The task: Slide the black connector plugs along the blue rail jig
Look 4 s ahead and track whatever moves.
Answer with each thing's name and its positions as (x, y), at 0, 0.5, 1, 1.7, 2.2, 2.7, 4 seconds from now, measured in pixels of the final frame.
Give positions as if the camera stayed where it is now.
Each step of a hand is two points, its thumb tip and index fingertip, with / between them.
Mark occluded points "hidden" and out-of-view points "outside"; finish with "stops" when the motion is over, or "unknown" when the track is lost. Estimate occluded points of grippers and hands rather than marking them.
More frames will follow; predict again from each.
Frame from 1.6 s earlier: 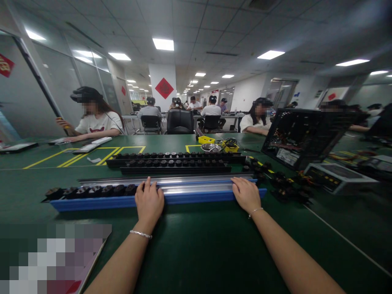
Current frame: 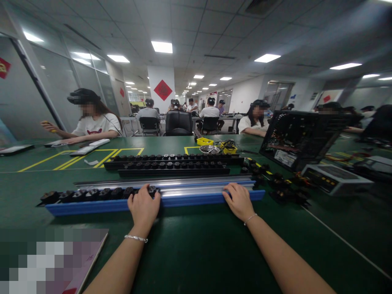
black connector plug: (152, 190) (156, 190) (157, 191) (159, 190) (161, 190) (163, 190) (167, 189)
left hand: (156, 192)/(148, 185) (159, 192)/(152, 184) (160, 192)/(156, 187) (162, 191)/(157, 186) (163, 191)/(158, 186) (165, 191)/(161, 186) (168, 191)/(166, 186)

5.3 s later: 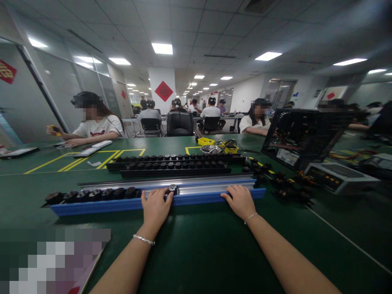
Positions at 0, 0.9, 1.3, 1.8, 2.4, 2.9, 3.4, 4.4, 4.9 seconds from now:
black connector plug: (173, 189) (178, 189) (179, 189) (180, 189) (182, 189) (183, 189) (186, 189) (189, 189) (191, 188)
left hand: (171, 192)/(168, 190) (174, 194)/(173, 192) (175, 195)/(174, 192) (176, 195)/(176, 193) (176, 196)/(178, 194) (177, 198)/(179, 194) (179, 200)/(182, 194) stops
right hand: (222, 193)/(227, 194) (222, 193)/(227, 194) (222, 193)/(227, 194) (222, 193)/(227, 194) (221, 194)/(221, 191) (204, 203)/(195, 191) (202, 203)/(191, 191) (203, 203)/(192, 192) (204, 203)/(195, 192)

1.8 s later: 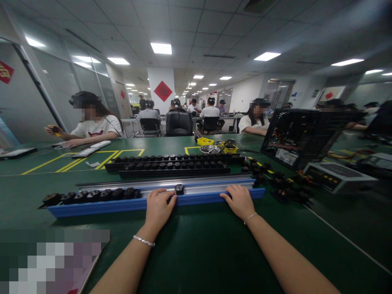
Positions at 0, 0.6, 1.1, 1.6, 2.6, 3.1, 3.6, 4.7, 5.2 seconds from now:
black connector plug: (179, 189) (181, 190) (182, 190) (185, 189) (188, 189) (190, 189) (191, 189) (197, 188) (198, 188)
left hand: (175, 196)/(175, 193) (175, 197)/(177, 194) (176, 198)/(179, 194) (178, 200)/(181, 195) stops
right hand: (221, 193)/(226, 194) (220, 194)/(220, 191) (204, 203)/(194, 192) (202, 204)/(191, 191) (202, 204)/(191, 192) (204, 203)/(194, 193) (206, 202)/(195, 192) (212, 201)/(202, 192) (213, 201)/(202, 192)

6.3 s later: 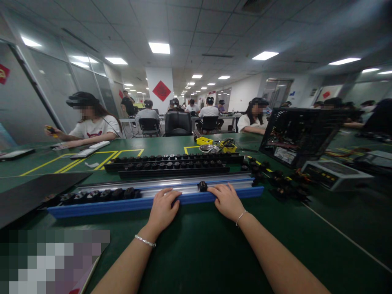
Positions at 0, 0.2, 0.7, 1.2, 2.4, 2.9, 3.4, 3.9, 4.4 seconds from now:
black connector plug: (202, 186) (203, 186) (205, 186) (208, 186) (213, 186) (215, 185) (217, 186) (221, 185) (224, 185)
right hand: (218, 198)/(207, 191) (219, 199)/(207, 191) (221, 198)/(210, 190) (223, 198)/(212, 189) (229, 196)/(218, 189) (213, 187)/(216, 180) (216, 186)/(217, 184) (219, 186)/(220, 184) (223, 185)/(224, 183)

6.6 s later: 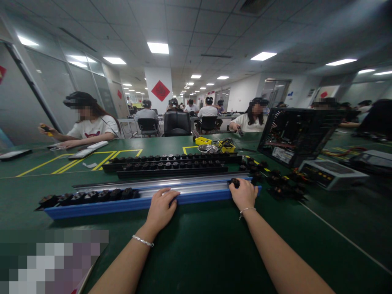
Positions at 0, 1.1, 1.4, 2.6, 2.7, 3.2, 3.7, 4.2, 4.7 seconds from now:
black connector plug: (235, 183) (242, 183) (243, 182) (248, 182) (248, 182) (249, 182) (251, 183) (253, 182) (254, 181)
right hand: (233, 184)/(234, 181) (239, 183)/(242, 180) (241, 183)/(243, 180) (245, 183)/(249, 178) (245, 183)/(249, 179) (245, 183)/(249, 179) (247, 182)/(251, 179) (248, 182)/(252, 179) (251, 182)/(255, 178)

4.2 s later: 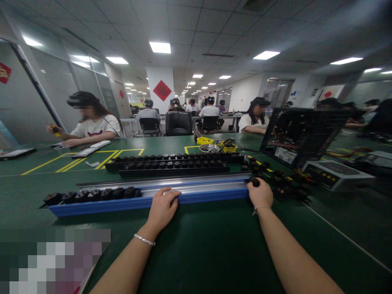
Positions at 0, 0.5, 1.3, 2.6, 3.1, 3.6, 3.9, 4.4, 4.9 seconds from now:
black connector plug: (255, 182) (257, 182) (262, 182) (278, 182) hidden hidden hidden hidden hidden
left hand: (175, 199)/(181, 194) (172, 199)/(181, 193) (172, 198)/(180, 193) (168, 194)/(173, 186) (144, 189)/(136, 182) (141, 191)/(133, 184) (141, 192)/(136, 185) (140, 193)/(140, 186) (138, 190)/(131, 184)
right hand: (251, 182)/(255, 179) (253, 182)/(258, 179) (258, 182)/(263, 178) (274, 182)/(280, 180) (287, 193)/(297, 190) (282, 190)/(290, 186) (252, 181)/(250, 174) (243, 183)/(239, 178) (243, 182)/(240, 179)

